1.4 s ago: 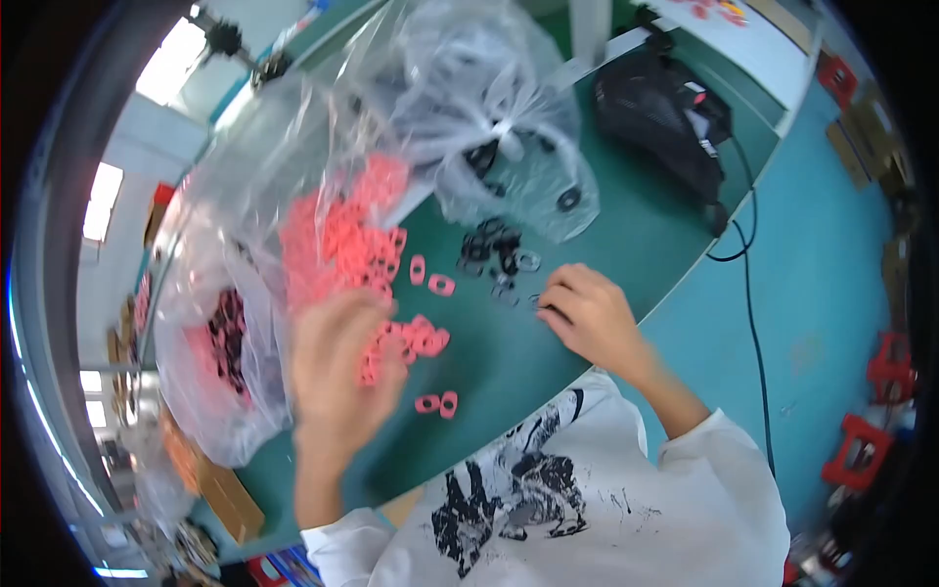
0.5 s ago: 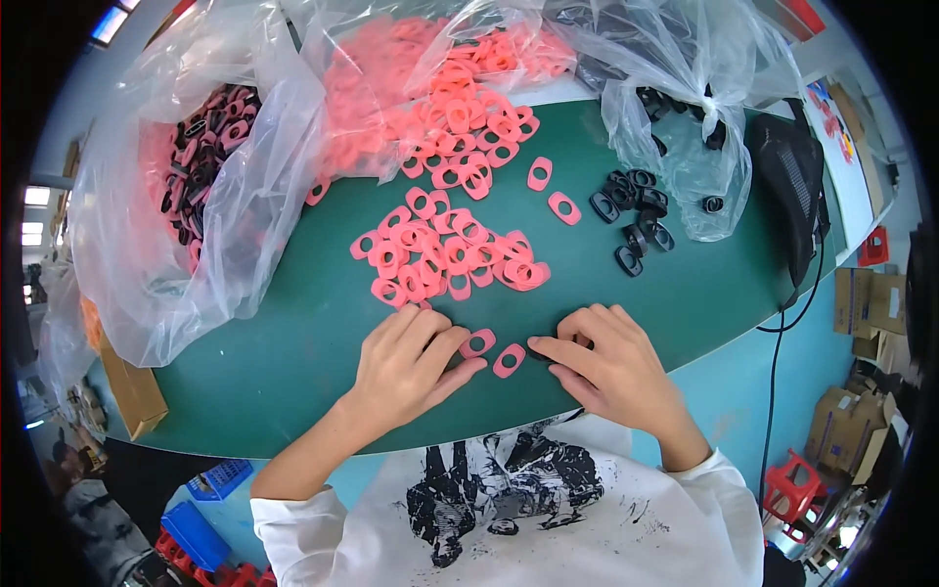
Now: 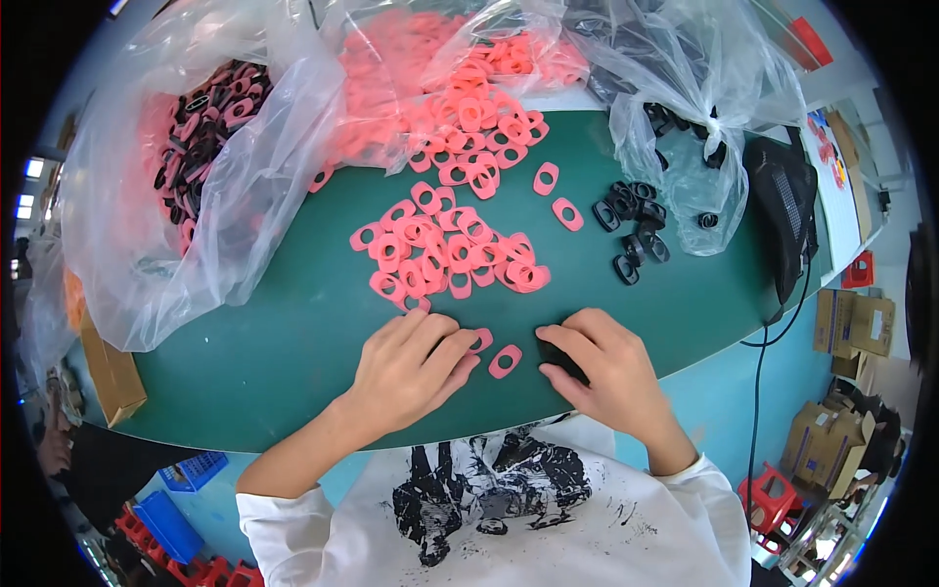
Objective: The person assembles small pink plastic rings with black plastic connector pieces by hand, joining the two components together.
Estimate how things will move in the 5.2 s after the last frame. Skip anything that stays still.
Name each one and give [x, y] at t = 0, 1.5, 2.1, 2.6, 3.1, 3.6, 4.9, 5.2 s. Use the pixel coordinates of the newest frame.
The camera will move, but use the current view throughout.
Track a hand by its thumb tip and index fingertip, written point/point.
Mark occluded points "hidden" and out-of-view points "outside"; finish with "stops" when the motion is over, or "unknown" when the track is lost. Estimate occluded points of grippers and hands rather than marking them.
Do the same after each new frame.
black plastic connector: [549, 352] hidden [525, 322] [538, 337] [514, 360] [511, 368] hidden hidden
left hand: [467, 357]/[469, 339] [496, 346]/[488, 339] [456, 365]/[461, 348] [457, 361]/[464, 345] [458, 355]/[463, 339] [462, 358]/[462, 329] [470, 420]/[488, 398] [159, 144]/[158, 96]
right hand: [555, 366]/[542, 335] [595, 318]/[584, 293] [560, 342]/[561, 320] [556, 351]/[547, 341] [541, 372]/[520, 362] [523, 374]/[504, 360] [513, 449]/[497, 399] [606, 264]/[652, 182]

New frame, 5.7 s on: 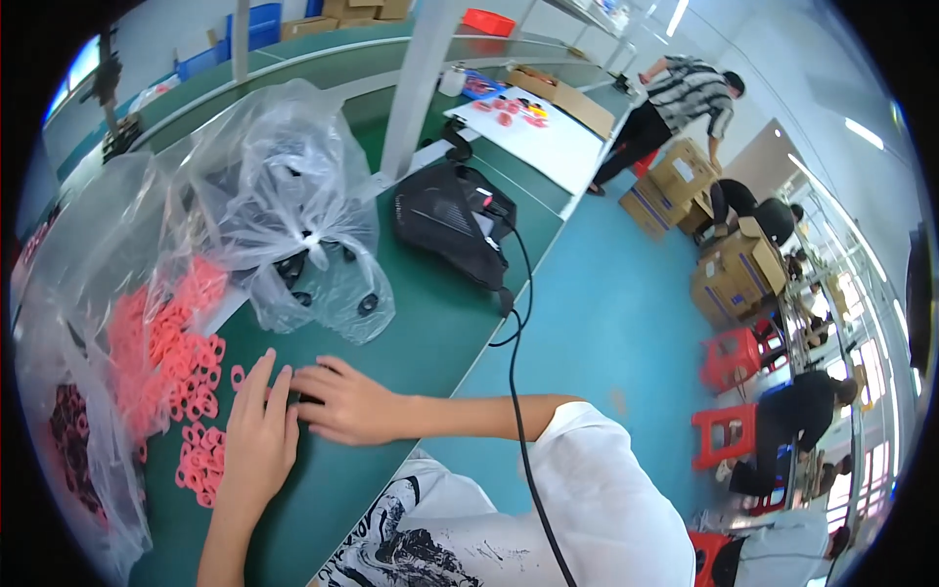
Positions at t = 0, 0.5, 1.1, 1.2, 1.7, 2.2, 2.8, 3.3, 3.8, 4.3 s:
handful of black connectors: [298, 396] [291, 439] [285, 497] [283, 496] [305, 485] [315, 433] [334, 438] [350, 442] [338, 425] [338, 429]
pink plastic ring: [264, 474] [264, 474] [264, 474] [264, 474] [264, 474] [264, 474] [277, 512] stops
pink plastic ring: [266, 452] [266, 452] [266, 452] [266, 452] [266, 452] [266, 452] [293, 478] [301, 484] stops
black plastic connector: hidden hidden hidden hidden hidden [271, 484] [282, 517] [269, 539] [281, 526] [285, 514]
left hand: [286, 415]/[282, 374] [303, 481]/[303, 446] [307, 512]/[261, 484] [309, 515]/[261, 478] [288, 515]/[271, 505] [285, 497]/[267, 490] [294, 529]/[279, 523] [292, 559]/[273, 552] [295, 535]/[275, 534] [291, 530]/[281, 521]
right hand: [316, 432]/[298, 412] [307, 452]/[290, 428] [265, 449]/[276, 504] [258, 446]/[272, 503] [294, 464]/[301, 489] [310, 445]/[287, 433] [321, 473]/[314, 471] [345, 456]/[334, 447] [332, 441]/[326, 429] [317, 413]/[301, 418]

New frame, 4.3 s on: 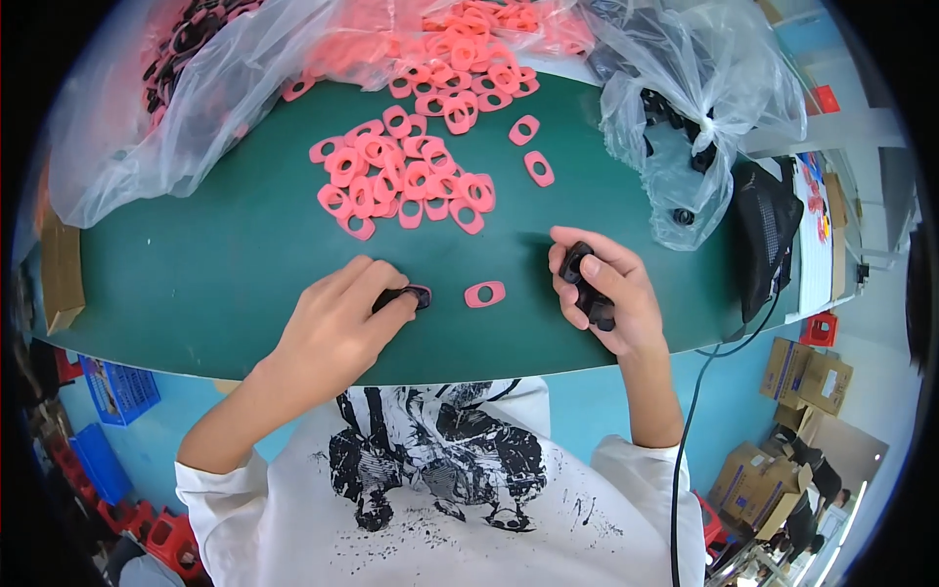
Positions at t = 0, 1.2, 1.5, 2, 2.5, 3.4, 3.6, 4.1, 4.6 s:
handful of black connectors: [590, 291] hidden hidden [538, 313] [509, 359] [601, 333] [668, 311] [619, 266] [564, 221]
pink plastic ring: [418, 296] [429, 292] [429, 292] [462, 283] [457, 327] hidden hidden hidden hidden
pink plastic ring: [484, 295] [479, 300] [479, 302] [474, 284] [464, 329] hidden hidden hidden hidden
black plastic connector: [412, 296] [431, 289] [431, 289] [455, 280] [443, 322] hidden hidden hidden hidden
black plastic connector: [575, 261] [489, 297] [487, 300] [484, 283] [470, 327] hidden hidden hidden hidden
left hand: [397, 315]/[402, 300] [412, 318]/[411, 308] [410, 321]/[411, 311] [444, 299]/[458, 255] [433, 340]/[477, 309] outside outside [408, 188]/[419, 127] [398, 255]/[427, 178]
right hand: [587, 254]/[549, 235] [519, 325]/[503, 297] [512, 337]/[500, 306] [476, 307]/[483, 299] [447, 356]/[457, 348] [634, 282]/[608, 318] [653, 290]/[652, 295] [545, 258]/[556, 228] [542, 213]/[552, 196]

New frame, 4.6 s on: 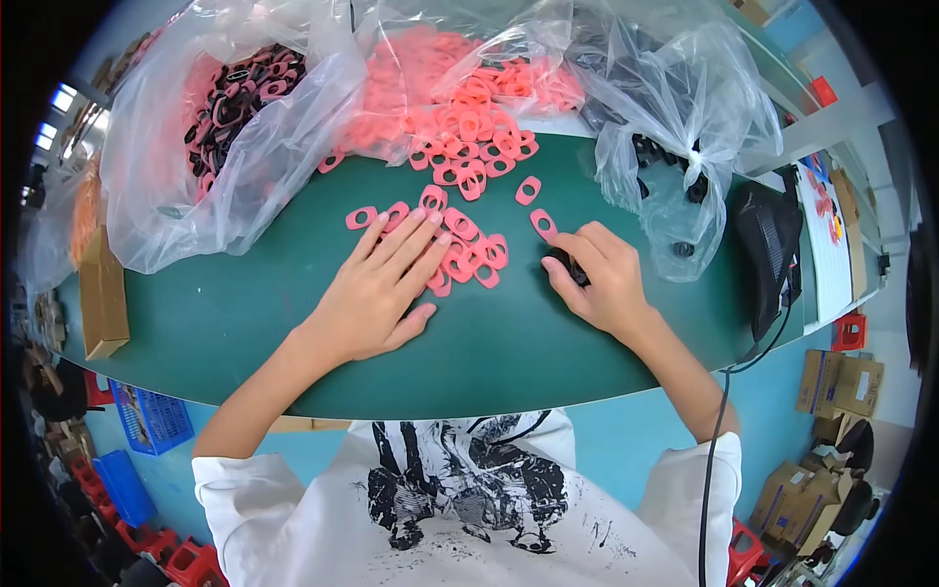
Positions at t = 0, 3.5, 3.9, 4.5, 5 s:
handful of black connectors: [569, 266] [573, 243] [573, 255] [574, 272] [559, 277]
pink plastic ring: [543, 223] [545, 219] [542, 221] [528, 201] [510, 175]
black plastic connector: hidden [553, 213] [554, 216] [532, 192] [505, 163]
right hand: [550, 260]/[557, 244] [555, 225]/[560, 223] [560, 230]/[562, 222] [582, 272]/[583, 242] [569, 261]/[556, 234]

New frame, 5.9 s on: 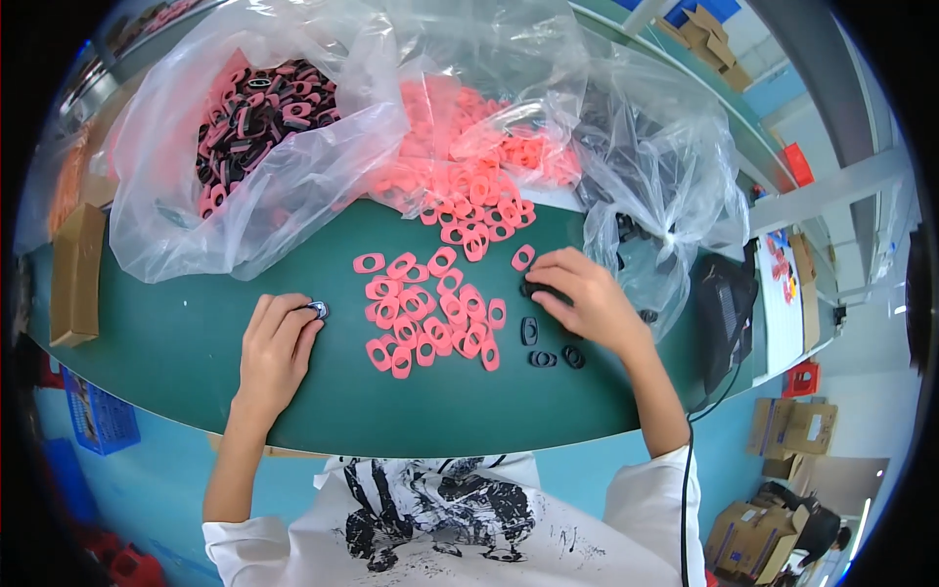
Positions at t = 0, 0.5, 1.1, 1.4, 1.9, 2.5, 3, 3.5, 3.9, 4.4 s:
pink plastic ring: [317, 311] [316, 312] [313, 310] [314, 306] [497, 242] hidden hidden hidden hidden hidden
black plastic connector: [317, 308] [316, 309] [313, 307] [314, 303] [493, 236] hidden hidden hidden hidden hidden
black plastic connector: [531, 289] [525, 256] [527, 270] [523, 271] [510, 240] hidden hidden hidden hidden hidden
black plastic connector: hidden hidden hidden hidden hidden hidden [554, 290] [524, 284] [520, 290] [499, 311]
left hand: [313, 323]/[309, 315] [317, 324]/[309, 318] [313, 324]/[306, 317] [315, 320]/[308, 313] [490, 248]/[499, 219] [495, 280]/[524, 202] [355, 207]/[376, 174] [450, 366]/[457, 349] [414, 387]/[422, 368] [455, 356]/[457, 342]
right hand: [540, 298]/[535, 280] [536, 272]/[533, 260] [544, 284]/[536, 275] [539, 285]/[532, 276] [490, 278]/[493, 203] [488, 322]/[492, 256] [563, 294]/[560, 280] [532, 295]/[526, 272] [534, 287]/[524, 270] [517, 306]/[505, 298]

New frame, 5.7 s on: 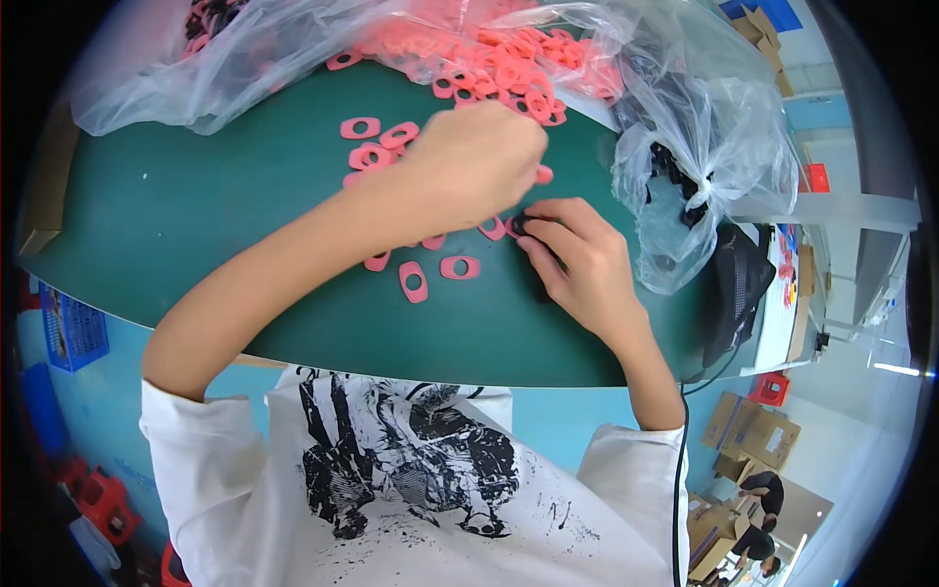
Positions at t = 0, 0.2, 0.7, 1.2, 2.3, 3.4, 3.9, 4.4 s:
black plastic connector: [521, 225] [513, 224] [526, 217] [524, 212] [560, 244] outside hidden hidden
pink plastic ring: [514, 229] hidden hidden hidden [550, 240] hidden hidden hidden
left hand: [515, 171]/[501, 173] [515, 169]/[510, 164] [474, 228]/[480, 219] [376, 305]/[381, 293] [359, 323]/[355, 290] outside unknown
right hand: [521, 247]/[527, 230] [519, 246]/[525, 233] [525, 236]/[530, 227] [530, 230]/[534, 224] [545, 264]/[557, 242] [513, 337]/[529, 307] [505, 344]/[519, 309] [493, 344]/[499, 296]

